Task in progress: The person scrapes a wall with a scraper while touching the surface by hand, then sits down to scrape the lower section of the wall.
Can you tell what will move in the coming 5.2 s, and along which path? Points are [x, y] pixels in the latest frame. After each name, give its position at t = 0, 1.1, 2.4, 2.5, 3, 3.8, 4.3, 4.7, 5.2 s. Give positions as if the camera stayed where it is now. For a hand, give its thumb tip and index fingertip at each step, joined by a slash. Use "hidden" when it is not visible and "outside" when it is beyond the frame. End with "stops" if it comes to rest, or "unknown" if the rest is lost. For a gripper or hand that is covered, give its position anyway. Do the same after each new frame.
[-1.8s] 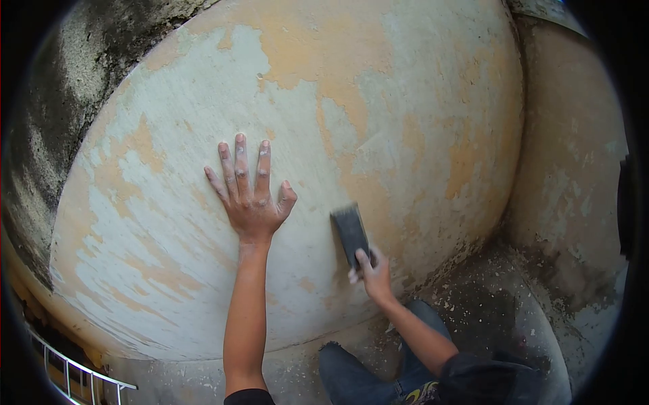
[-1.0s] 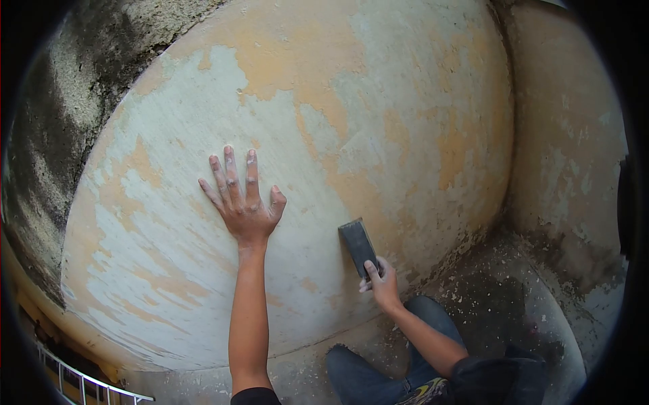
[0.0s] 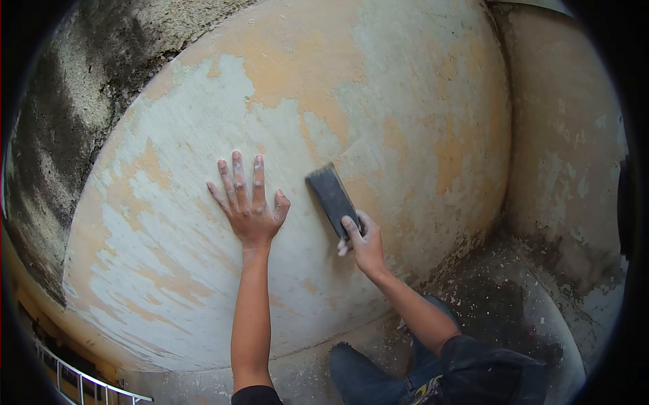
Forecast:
scraper wrapped in dark sandpaper: [334, 199] [334, 219] [353, 258] [356, 260] [344, 230] [338, 230] [337, 239] [343, 244] [356, 275]
right hand: [347, 223]/[345, 226] [348, 240]/[345, 242] [361, 268]/[358, 270] [364, 270]/[362, 272] [356, 242]/[353, 244] [348, 244]/[346, 246] [348, 256]/[347, 258] [352, 256]/[349, 255] [364, 281]/[363, 280]

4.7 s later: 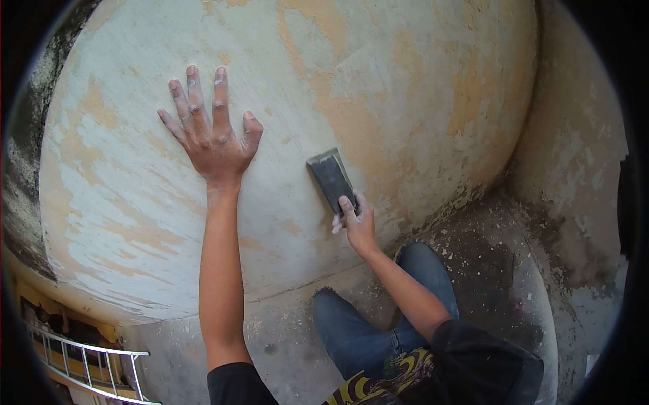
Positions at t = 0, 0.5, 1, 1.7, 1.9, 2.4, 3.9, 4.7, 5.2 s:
scraper wrapped in dark sandpaper: [333, 181] [346, 218] [355, 221] [352, 220] [351, 207] [346, 187] [367, 181] [370, 200] [379, 218]
right hand: [343, 196]/[339, 194] [355, 225]/[354, 223] [362, 227]/[362, 224] [358, 228]/[357, 222] [358, 221]/[357, 220] [355, 198]/[351, 199] [375, 194]/[372, 193] [376, 208]/[372, 208] [381, 222]/[378, 223]

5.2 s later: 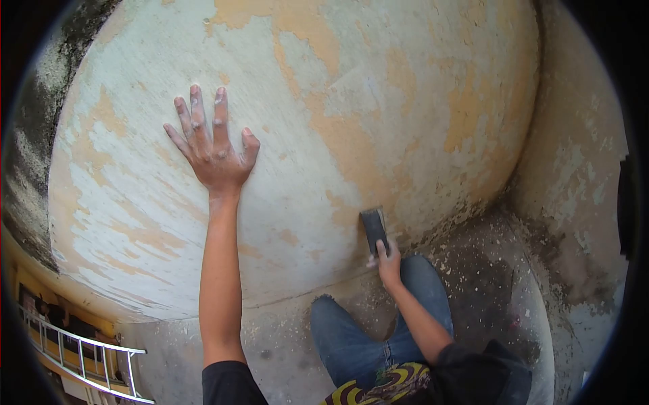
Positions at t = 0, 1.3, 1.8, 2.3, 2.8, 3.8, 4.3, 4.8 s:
scraper wrapped in dark sandpaper: [375, 232] [351, 196] [320, 135] [258, 52] [329, 160] [364, 255] [437, 245] [417, 257]
left hand: [243, 127]/[226, 90] [240, 128]/[221, 90] [235, 131]/[215, 92] [238, 132]/[219, 94] [242, 129]/[225, 93] [255, 131]/[234, 97] [293, 175]/[284, 151] [352, 301]/[343, 301]
right hand: [376, 235]/[374, 237] [355, 205]/[354, 210] [324, 152]/[328, 169] [268, 64]/[277, 92] [336, 178]/[339, 191] [381, 255]/[379, 267] [450, 248]/[442, 250] [429, 259]/[427, 261]

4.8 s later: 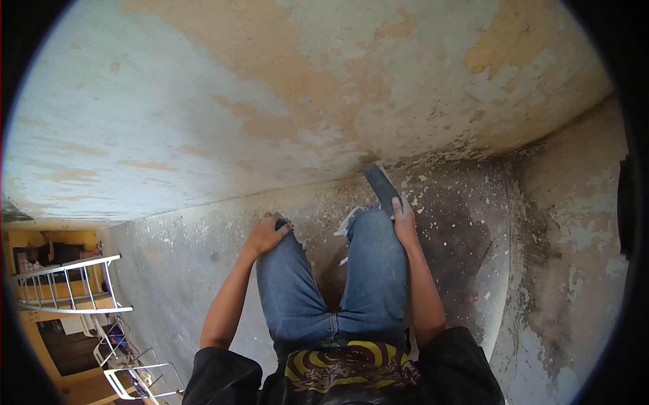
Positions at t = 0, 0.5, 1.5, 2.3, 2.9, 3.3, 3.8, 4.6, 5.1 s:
scraper wrapped in dark sandpaper: [383, 189] [396, 200] [291, 219] [296, 237] [209, 259] [185, 303] [235, 250] [295, 226] [319, 186]
left hand: [288, 228]/[280, 223] [293, 267]/[286, 269] [296, 228]/[299, 221] [305, 240]/[305, 238] [205, 253]/[204, 249] [188, 292]/[183, 289] [210, 241]/[214, 225] [293, 234]/[299, 207] [322, 182]/[315, 172]
right hand: [397, 198]/[395, 198] [400, 214]/[409, 210] [391, 262]/[383, 268] [345, 336]/[353, 341] [229, 262]/[226, 252] [210, 278]/[202, 272] [298, 240]/[285, 219] [350, 227]/[325, 207] [335, 203]/[333, 182]

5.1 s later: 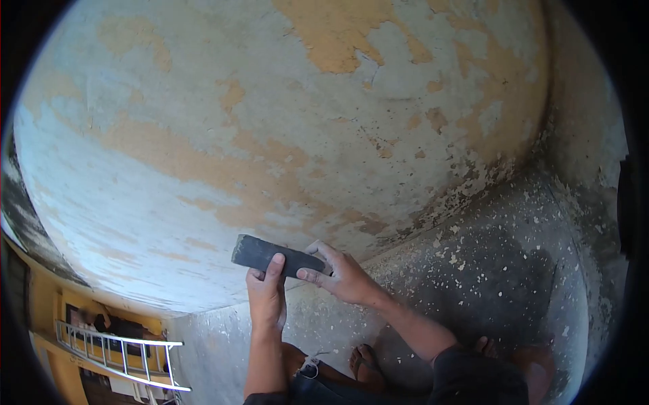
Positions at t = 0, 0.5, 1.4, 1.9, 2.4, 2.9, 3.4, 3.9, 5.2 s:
scraper wrapped in dark sandpaper: [281, 260] [276, 264] [356, 198] [371, 215] [381, 221] [368, 226] [341, 213] [365, 225] [337, 229]
left hand: [276, 255]/[278, 248] [263, 259]/[264, 248] [416, 355]/[416, 333] [299, 269]/[295, 259] [289, 262]/[258, 239] [294, 246]/[247, 217] [282, 239]/[235, 214] [291, 228]/[245, 203] [281, 239]/[239, 214]
right hand: [298, 275]/[306, 256] [302, 276]/[299, 261] [385, 203]/[371, 191] [380, 233]/[374, 231] [389, 234]/[389, 230] [376, 237]/[375, 238] [359, 229]/[360, 225] [376, 234]/[379, 231] [358, 241]/[363, 240]

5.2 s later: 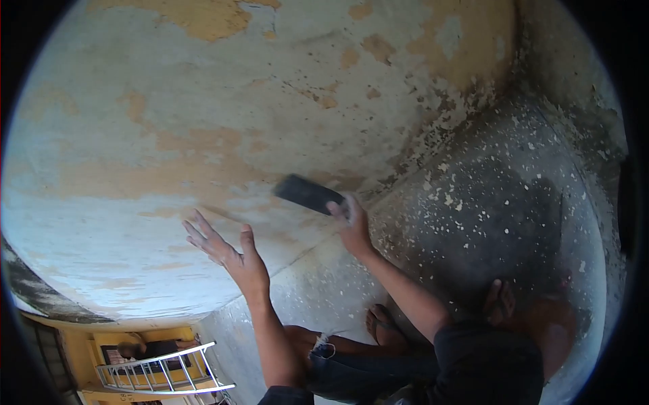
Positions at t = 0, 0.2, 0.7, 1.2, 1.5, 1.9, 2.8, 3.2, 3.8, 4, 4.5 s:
scraper wrapped in dark sandpaper: [310, 195] [321, 199] [293, 211] [274, 208] [273, 200] [267, 208] [295, 212] [275, 212] [290, 204] [284, 198] [285, 195]
left hand: [244, 225]/[196, 212] [235, 226]/[191, 216] [239, 234]/[195, 222] [219, 250]/[162, 247] [178, 253]/[142, 251] [213, 239]/[171, 235] [225, 224]/[180, 223] [217, 227]/[180, 223] [222, 228]/[184, 222] unknown
right hand: [335, 203]/[342, 200] [331, 207]/[338, 205] [310, 222]/[318, 216] [295, 218]/[303, 215] [290, 211]/[301, 205] [286, 223]/[298, 226] [304, 220]/[313, 216] [291, 224]/[301, 217] [304, 216]/[312, 209] [300, 212]/[311, 207] [297, 208]/[308, 201]

